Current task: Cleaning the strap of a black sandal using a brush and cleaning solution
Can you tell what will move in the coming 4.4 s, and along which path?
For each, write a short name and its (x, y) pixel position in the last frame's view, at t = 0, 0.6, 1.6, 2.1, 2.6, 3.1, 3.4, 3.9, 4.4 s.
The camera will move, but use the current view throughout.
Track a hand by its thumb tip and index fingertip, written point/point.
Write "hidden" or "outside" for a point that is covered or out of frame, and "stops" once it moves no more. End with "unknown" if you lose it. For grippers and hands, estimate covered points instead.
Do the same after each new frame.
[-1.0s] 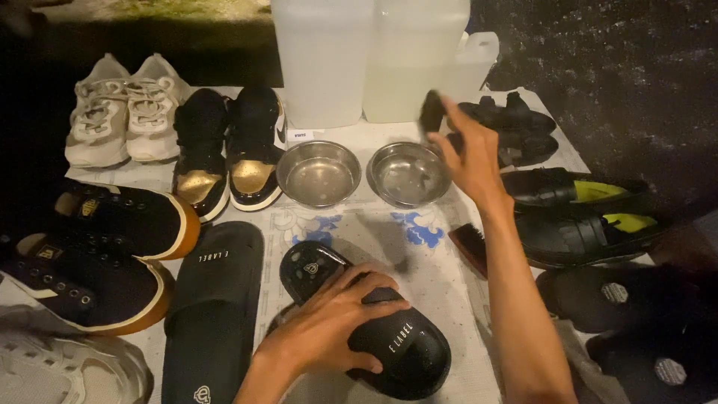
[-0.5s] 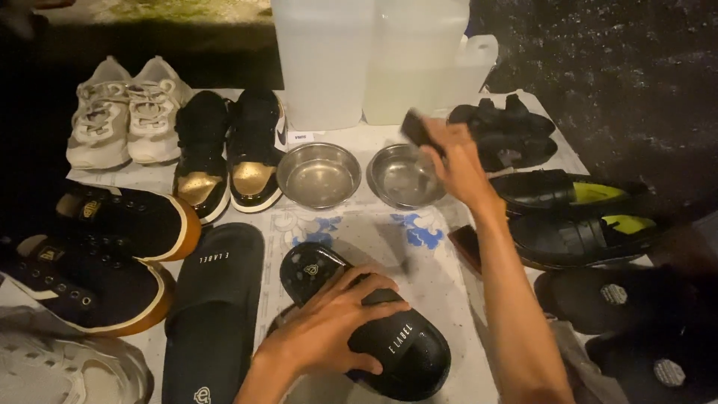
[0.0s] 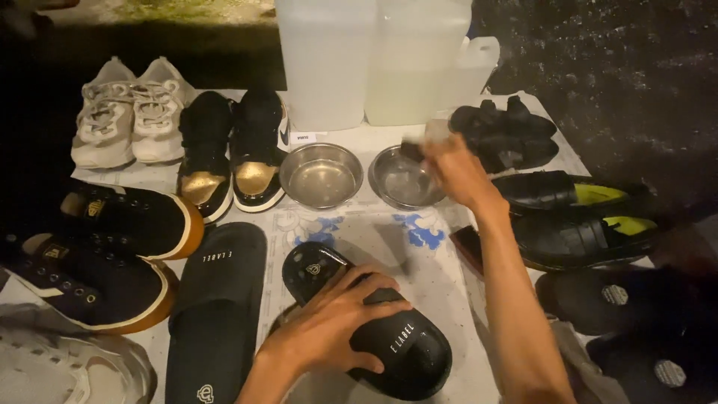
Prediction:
dark scrubbing brush: (415, 151) (421, 128) (441, 100) (456, 330) (429, 358) (426, 363) (429, 360) (424, 362) (435, 357)
right hand: (432, 166)/(409, 138) (430, 146)/(420, 114) (449, 126)/(448, 83) (480, 354)/(456, 322) (425, 392)/(409, 355) (440, 397)/(429, 349) (427, 389)/(419, 352) (429, 393)/(416, 350) (486, 387)/(437, 355)

